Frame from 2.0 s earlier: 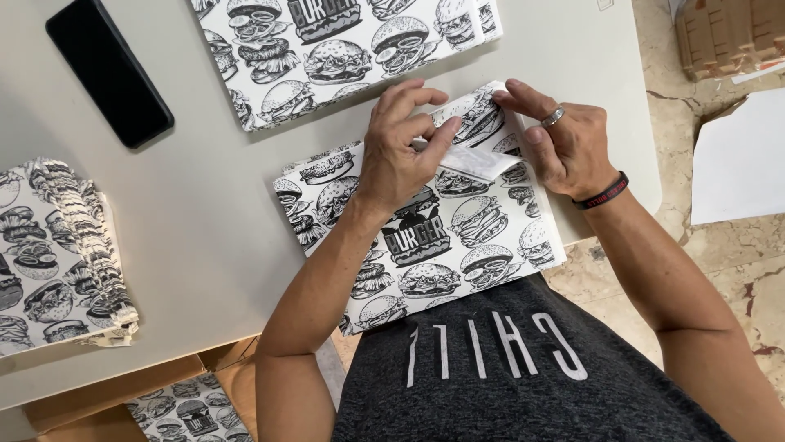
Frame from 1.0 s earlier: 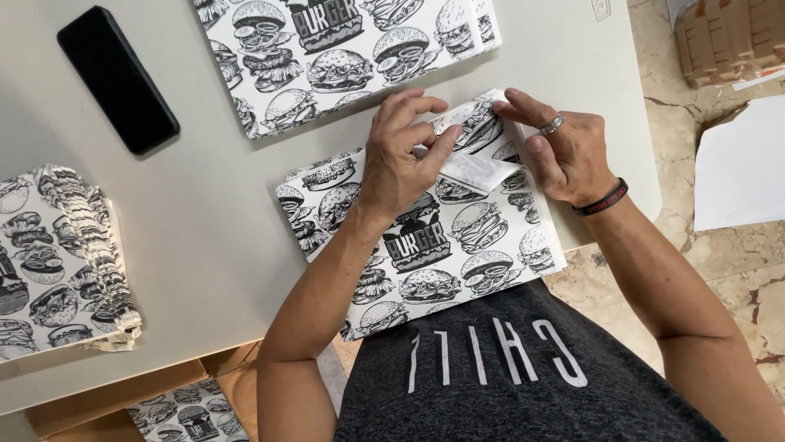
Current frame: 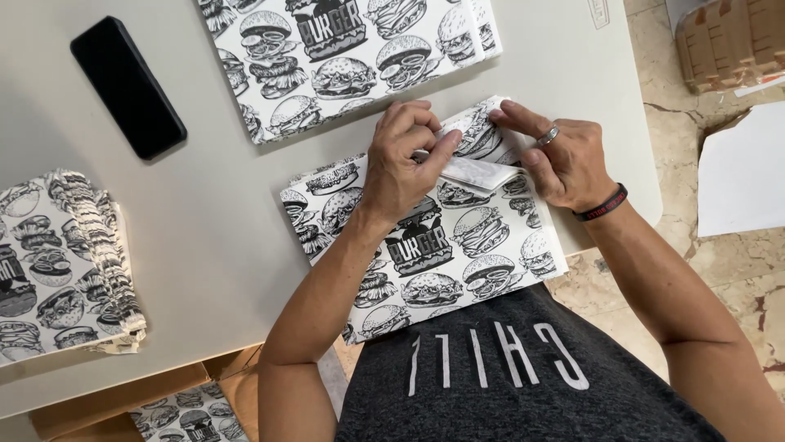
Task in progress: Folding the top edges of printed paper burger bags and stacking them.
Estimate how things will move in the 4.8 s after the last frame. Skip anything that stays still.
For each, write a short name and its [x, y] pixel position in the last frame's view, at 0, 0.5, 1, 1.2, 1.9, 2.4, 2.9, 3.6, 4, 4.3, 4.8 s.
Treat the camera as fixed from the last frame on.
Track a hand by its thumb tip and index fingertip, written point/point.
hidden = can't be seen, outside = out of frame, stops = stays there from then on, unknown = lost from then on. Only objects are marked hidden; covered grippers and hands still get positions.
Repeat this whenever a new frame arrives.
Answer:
left hand: [458, 136]/[433, 159] [459, 135]/[435, 160] [460, 137]/[440, 128] [459, 135]/[438, 160] [458, 140]/[436, 135] [461, 136]/[435, 161] [460, 138]/[431, 163] [460, 137]/[434, 162] [459, 137]/[439, 148] [454, 134]/[434, 162] [454, 135]/[431, 160]
right hand: [529, 153]/[502, 101] [536, 146]/[509, 97] [543, 151]/[514, 96] [541, 147]/[511, 94] [547, 153]/[514, 96] [531, 149]/[501, 97] [541, 150]/[512, 95] [530, 146]/[503, 97] [542, 152]/[510, 96] [541, 148]/[509, 95] [536, 154]/[500, 109]

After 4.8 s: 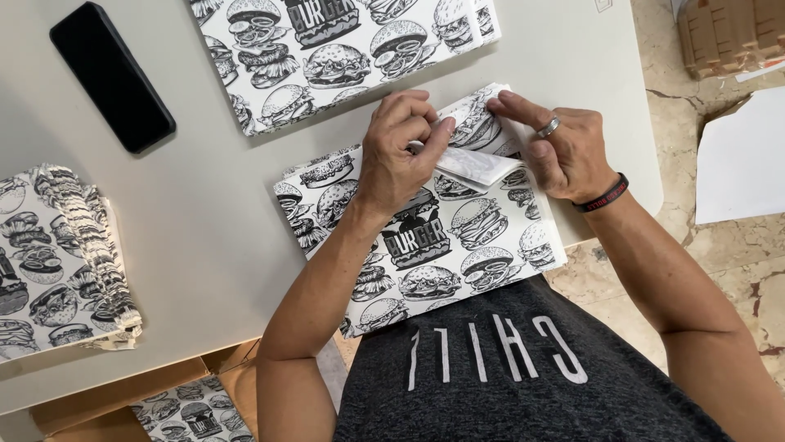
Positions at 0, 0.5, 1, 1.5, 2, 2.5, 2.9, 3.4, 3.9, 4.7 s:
left hand: [452, 123]/[428, 150] [455, 126]/[434, 151] [452, 134]/[436, 114] [455, 130]/[437, 150] [456, 130]/[439, 148] [457, 130]/[437, 147] [455, 128]/[435, 149] [455, 132]/[439, 131] [454, 127]/[439, 149] [462, 126]/[433, 150]
right hand: [536, 143]/[499, 96] [529, 120]/[512, 84] [527, 122]/[511, 84] [520, 138]/[477, 108] [533, 134]/[510, 86] [548, 144]/[522, 85] [532, 138]/[511, 83] [545, 143]/[521, 83] [527, 147]/[502, 90] [523, 145]/[496, 86]

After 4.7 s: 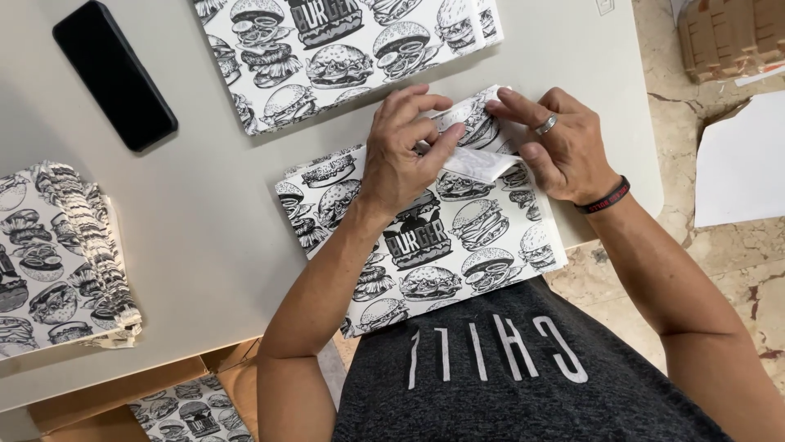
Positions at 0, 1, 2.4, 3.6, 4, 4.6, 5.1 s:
left hand: [463, 128]/[435, 151] [455, 132]/[440, 119] [454, 127]/[439, 149] [467, 144]/[467, 127] [461, 140]/[459, 133] [449, 131]/[459, 117] [452, 142]/[443, 162]
right hand: [525, 147]/[499, 88] [554, 135]/[528, 83] [525, 148]/[502, 94] [498, 136]/[505, 148] [503, 123]/[508, 140] [483, 240]/[463, 165] [512, 109]/[507, 80]

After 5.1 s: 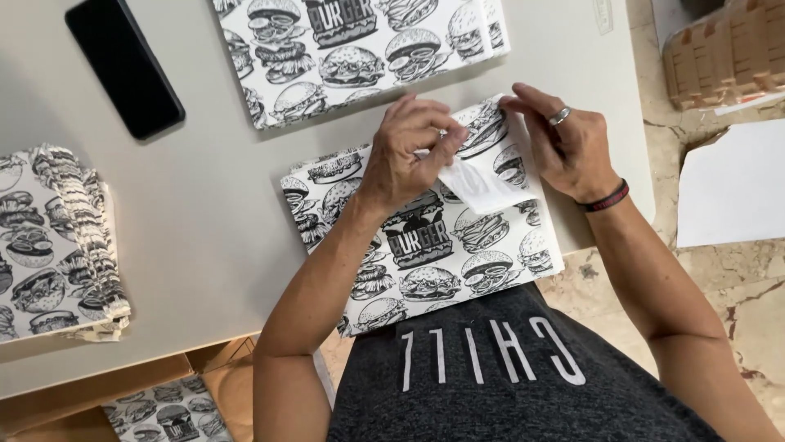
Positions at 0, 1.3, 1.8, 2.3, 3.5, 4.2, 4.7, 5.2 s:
left hand: [464, 144]/[451, 165] [469, 137]/[447, 158] [466, 138]/[439, 156] [467, 134]/[445, 154] [470, 136]/[452, 112] [472, 132]/[445, 150] [470, 140]/[465, 123] [471, 140]/[469, 116]
right hand: [520, 117]/[517, 88] [549, 137]/[517, 95] [562, 132]/[530, 91] [544, 145]/[515, 101] [568, 130]/[537, 87] [544, 144]/[512, 93] [513, 138]/[513, 136] [502, 138]/[511, 145]

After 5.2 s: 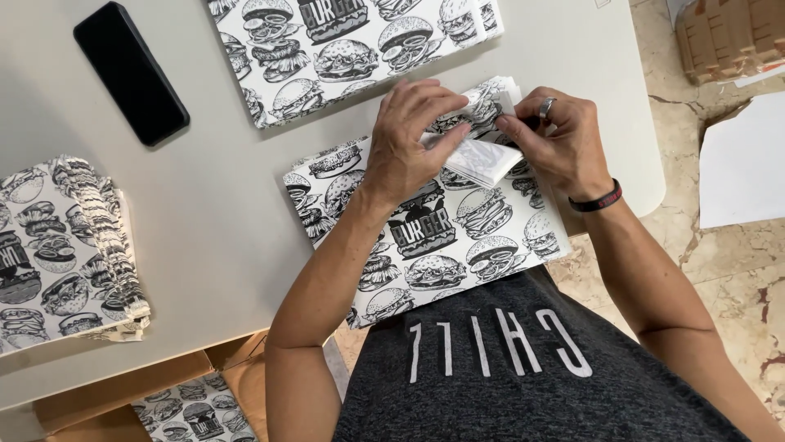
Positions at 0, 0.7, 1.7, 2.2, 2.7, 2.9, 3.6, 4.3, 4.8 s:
left hand: [467, 126]/[463, 101] [480, 140]/[465, 122] [479, 143]/[482, 125] [459, 154]/[468, 156] [467, 138]/[473, 115] [462, 135]/[468, 124] [458, 131]/[456, 140] [456, 144]/[449, 142] [449, 148]/[442, 153]
right hand: [498, 121]/[508, 127] [494, 132]/[511, 133] [506, 132]/[510, 128] [504, 124]/[515, 132] [501, 129]/[513, 137] [503, 130]/[512, 138] [531, 180]/[488, 154] [544, 111]/[523, 72] [533, 115]/[514, 77]

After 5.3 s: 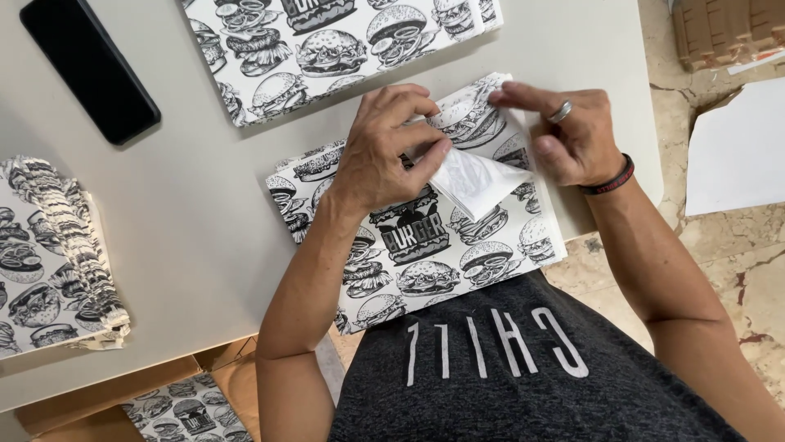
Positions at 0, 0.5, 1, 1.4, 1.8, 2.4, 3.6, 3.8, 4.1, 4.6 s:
left hand: [447, 145]/[439, 144] [458, 153]/[453, 132] [457, 158]/[443, 156] [454, 148]/[450, 121] [456, 151]/[449, 101] [459, 145]/[438, 144] [457, 153]/[447, 105] [454, 154]/[431, 151] [457, 158]/[436, 146] [453, 145]/[446, 110]
right hand: [538, 138]/[508, 91] [562, 113]/[531, 65] [548, 115]/[522, 69] [534, 129]/[501, 83] [558, 122]/[510, 71] [543, 111]/[497, 74] [568, 102]/[531, 61] [550, 104]/[516, 64] [550, 102]/[515, 65] [562, 110]/[527, 66]

